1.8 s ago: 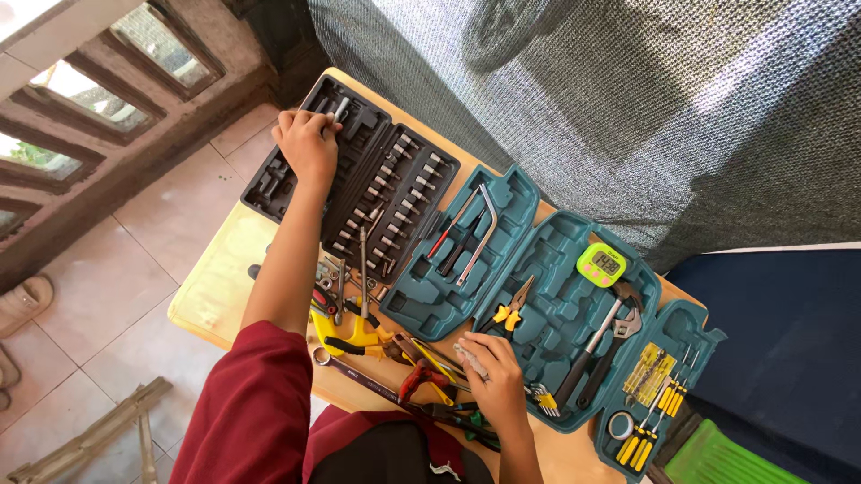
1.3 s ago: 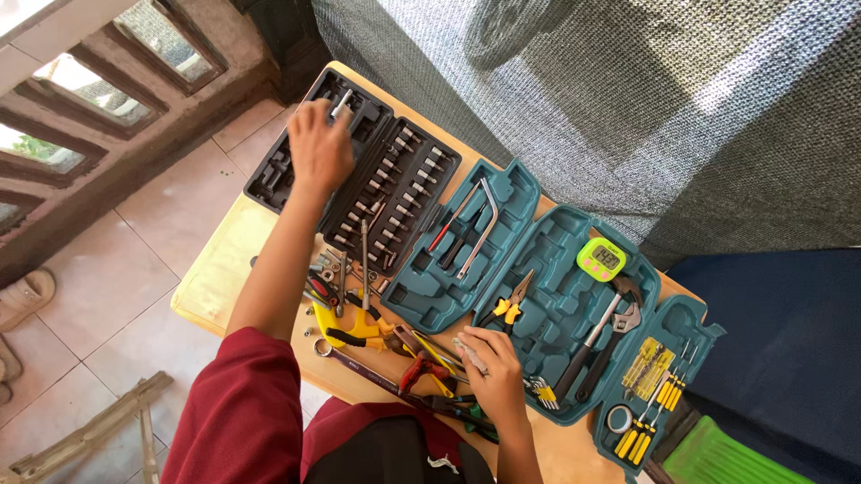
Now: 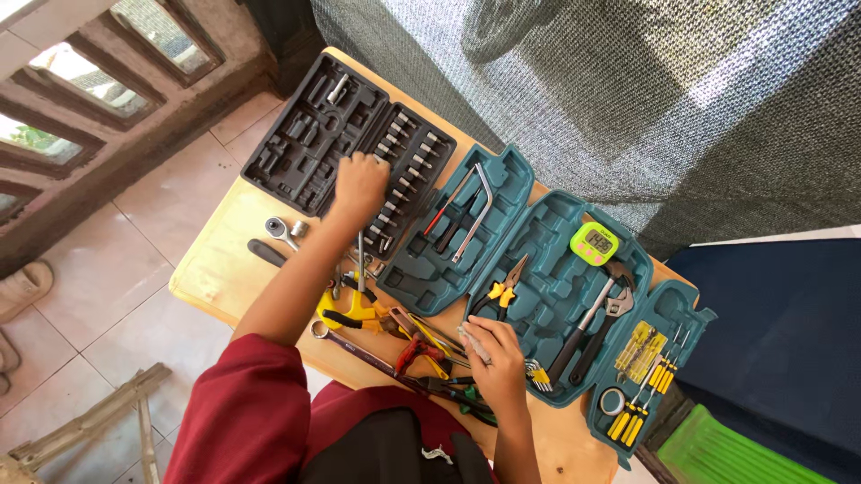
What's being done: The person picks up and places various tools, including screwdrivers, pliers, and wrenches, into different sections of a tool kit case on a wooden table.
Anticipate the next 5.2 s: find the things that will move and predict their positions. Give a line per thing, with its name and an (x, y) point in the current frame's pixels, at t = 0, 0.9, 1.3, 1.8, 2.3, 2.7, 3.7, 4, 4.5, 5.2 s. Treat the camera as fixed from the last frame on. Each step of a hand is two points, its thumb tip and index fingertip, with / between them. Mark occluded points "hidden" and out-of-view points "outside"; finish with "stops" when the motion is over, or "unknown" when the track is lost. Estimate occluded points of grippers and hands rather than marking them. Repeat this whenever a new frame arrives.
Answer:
gray cleaning rag: (475, 344) (475, 348) (471, 350) (466, 352) (496, 362) (512, 386) (504, 445) (534, 460) outside outside
long chrome extension bar: (361, 258) (361, 258) (361, 258) (366, 230) (411, 276) (475, 398) (498, 453) (504, 469) outside outside
left hand: (375, 182)/(378, 178) (365, 178)/(375, 176) (359, 206)/(375, 198) (376, 263)/(355, 258) (383, 311)/(389, 302) (435, 412)/(445, 391) (464, 443)/(472, 439) (474, 456)/(499, 445) outside outside
right hand: (463, 336)/(468, 325) (461, 343)/(465, 329) (459, 343)/(464, 330) (455, 346)/(458, 334) (492, 354)/(508, 336) (520, 374)/(516, 373) (495, 426)/(502, 430) (540, 457)/(538, 457) outside outside

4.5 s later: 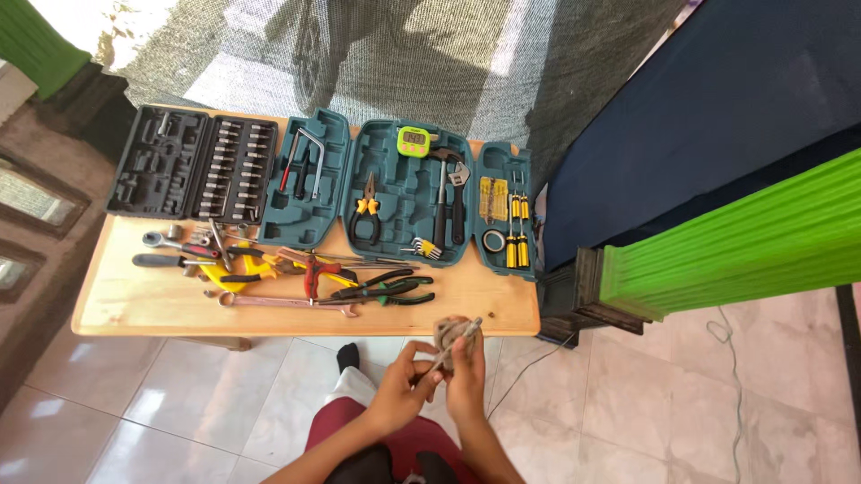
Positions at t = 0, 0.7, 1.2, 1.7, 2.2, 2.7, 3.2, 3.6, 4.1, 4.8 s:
gray cleaning rag: (453, 337) (372, 404) (204, 432) (191, 378) (291, 273) (334, 250) (346, 252) (340, 248) (341, 251) (366, 254)
long chrome extension bar: (455, 346) (377, 381) (138, 429) (79, 347) (121, 185) (166, 148) (155, 144) (155, 140) (155, 149) (128, 147)
left hand: (441, 373)/(437, 354) (369, 428)/(364, 421) (165, 415)/(181, 412) (144, 343)/(155, 327) (139, 204)/(141, 199) (175, 166)/(172, 159) (175, 165)/(160, 156) (172, 166)/(169, 159) (164, 179)/(169, 169) (186, 256)/(180, 252)
right hand: (465, 341)/(456, 325) (372, 394)/(366, 388) (184, 434)/(196, 428) (170, 383)/(189, 358) (288, 263)/(293, 256) (334, 242)/(337, 237) (346, 241)/(349, 238) (340, 239)/(345, 234) (338, 241)/(343, 235) (364, 246)/(367, 241)

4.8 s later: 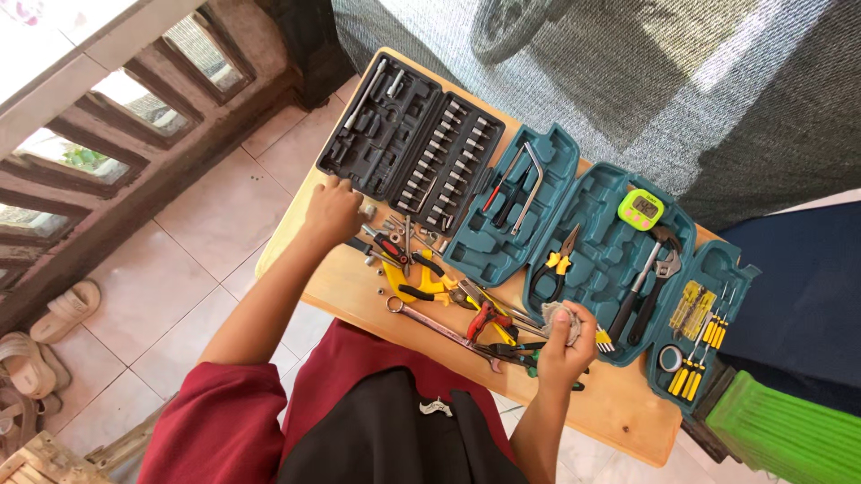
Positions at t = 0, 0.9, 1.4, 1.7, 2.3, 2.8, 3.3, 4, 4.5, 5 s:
gray cleaning rag: (561, 321) (518, 274) (517, 280) (516, 303) (523, 280) (517, 284) (525, 292) (510, 307) (513, 303) (503, 314)
large chrome socket: (366, 210) (469, 261) (486, 247) (512, 289) (521, 274) (515, 271) (510, 268) (511, 280) (504, 292) (502, 300)
left hand: (361, 217)/(355, 209) (462, 271)/(466, 257) (478, 263)/(489, 242) (504, 303)/(517, 286) (506, 283)/(518, 262) (511, 293)/(528, 277) (498, 282)/(507, 261) (493, 307)/(516, 289) (492, 298)/(504, 282) (490, 302)/(505, 286)
right hand: (564, 313)/(567, 306) (517, 290)/(534, 265) (525, 290)/(529, 265) (523, 300)/(520, 282) (527, 293)/(538, 264) (527, 292)/(527, 265) (532, 300)/(534, 275) (512, 303)/(514, 287) (532, 306)/(529, 283) (502, 306)/(499, 289)

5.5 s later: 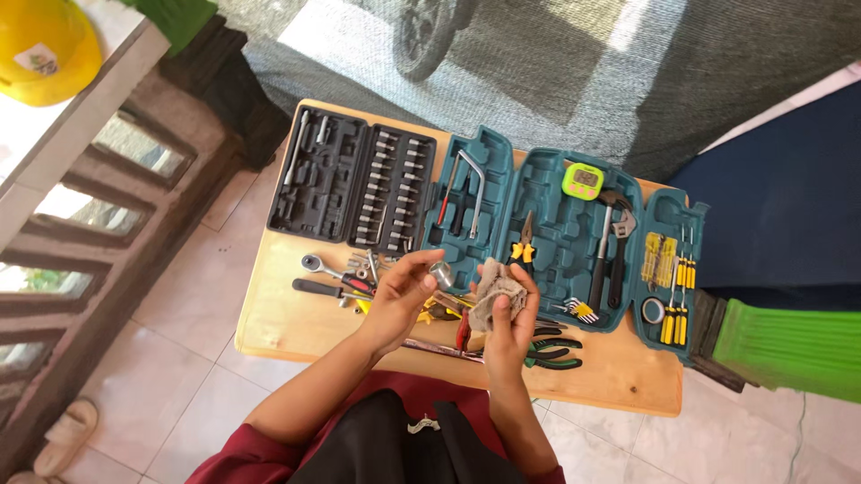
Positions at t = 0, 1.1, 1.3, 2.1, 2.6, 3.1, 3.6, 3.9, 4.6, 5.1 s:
gray cleaning rag: (495, 294) (474, 319) (483, 323) (486, 292) (500, 290) (493, 283) (482, 281) (485, 280) (540, 300) (502, 301)
large chrome socket: (441, 274) (403, 321) (412, 322) (333, 169) (344, 138) (349, 146) (352, 133) stops
left hand: (433, 282)/(438, 258) (407, 314)/(403, 302) (416, 319)/(408, 306) (344, 183)/(337, 177) (345, 151)/(350, 134) (349, 159)/(355, 145) (343, 146)/(352, 134) (343, 145)/(354, 140) (384, 257)/(386, 254) (401, 265)/(401, 262)
right hand: (503, 298)/(511, 272) (476, 320)/(480, 298) (488, 324)/(491, 300) (489, 287)/(488, 273) (501, 284)/(501, 272) (495, 281)/(494, 268) (482, 279)/(482, 266) (487, 277)/(487, 264) (544, 295)/(549, 282) (503, 297)/(507, 282)

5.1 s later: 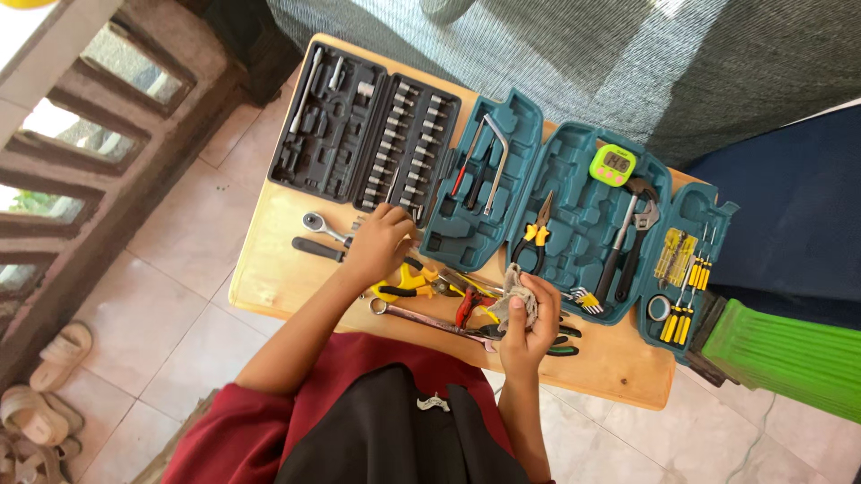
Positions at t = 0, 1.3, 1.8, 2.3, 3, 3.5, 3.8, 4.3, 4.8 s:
gray cleaning rag: (515, 300) (490, 301) (522, 291) (482, 283) (486, 290) (489, 297) (517, 297) (531, 304) (528, 297)
chrome socket: (414, 235) (457, 260) (456, 249) (464, 264) (476, 284) (452, 254) (360, 138) (362, 115) (367, 114)
left hand: (412, 244)/(412, 241) (448, 271)/(446, 250) (450, 257)/(453, 238) (463, 292)/(461, 269) (469, 289)/(467, 289) (439, 265)/(441, 260) (359, 139)/(352, 129) (363, 117)/(355, 115) (370, 157)/(369, 142)
right hand: (517, 296)/(523, 280) (489, 297)/(486, 278) (529, 292)/(541, 270) (478, 292)/(489, 257) (496, 297)/(494, 262) (497, 289)/(493, 271) (529, 294)/(527, 274) (542, 299)/(541, 280) (536, 294)/(539, 275)

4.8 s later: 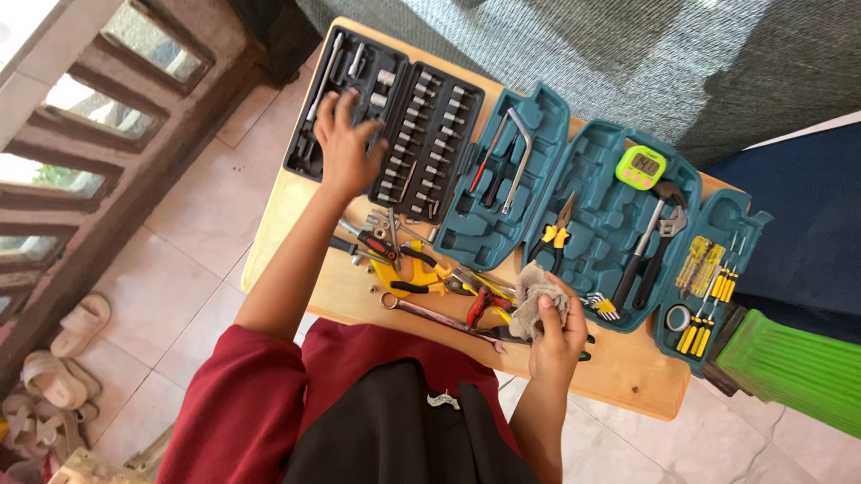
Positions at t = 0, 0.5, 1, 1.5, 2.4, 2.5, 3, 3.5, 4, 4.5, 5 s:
gray cleaning rag: (537, 300) (529, 298) (530, 297) (491, 314) (499, 313) (501, 313) (503, 319) (512, 294) (491, 299) (489, 293) (511, 307)
chrome socket: hidden hidden hidden (490, 290) (521, 288) (503, 293) (506, 292) (481, 267) (474, 291) (474, 271) (489, 285)
left hand: (381, 146)/(381, 131) (377, 236)/(366, 227) (391, 225)/(381, 221) (477, 293)/(489, 277) (494, 299)/(513, 285) (495, 299)/(510, 286) (499, 292)/(511, 277) (480, 280)/(486, 261) (478, 298)/(485, 278) (468, 281)/(467, 257) (481, 288)/(492, 275)
right hand: (546, 298)/(550, 278) (531, 297)/(540, 279) (535, 297)/(542, 278) (501, 308)/(498, 283) (516, 287)/(503, 270) (521, 290)/(504, 276) (503, 304)/(511, 279) (519, 294)/(531, 267) (499, 287)/(484, 275) (475, 306)/(499, 269) (503, 298)/(513, 286)

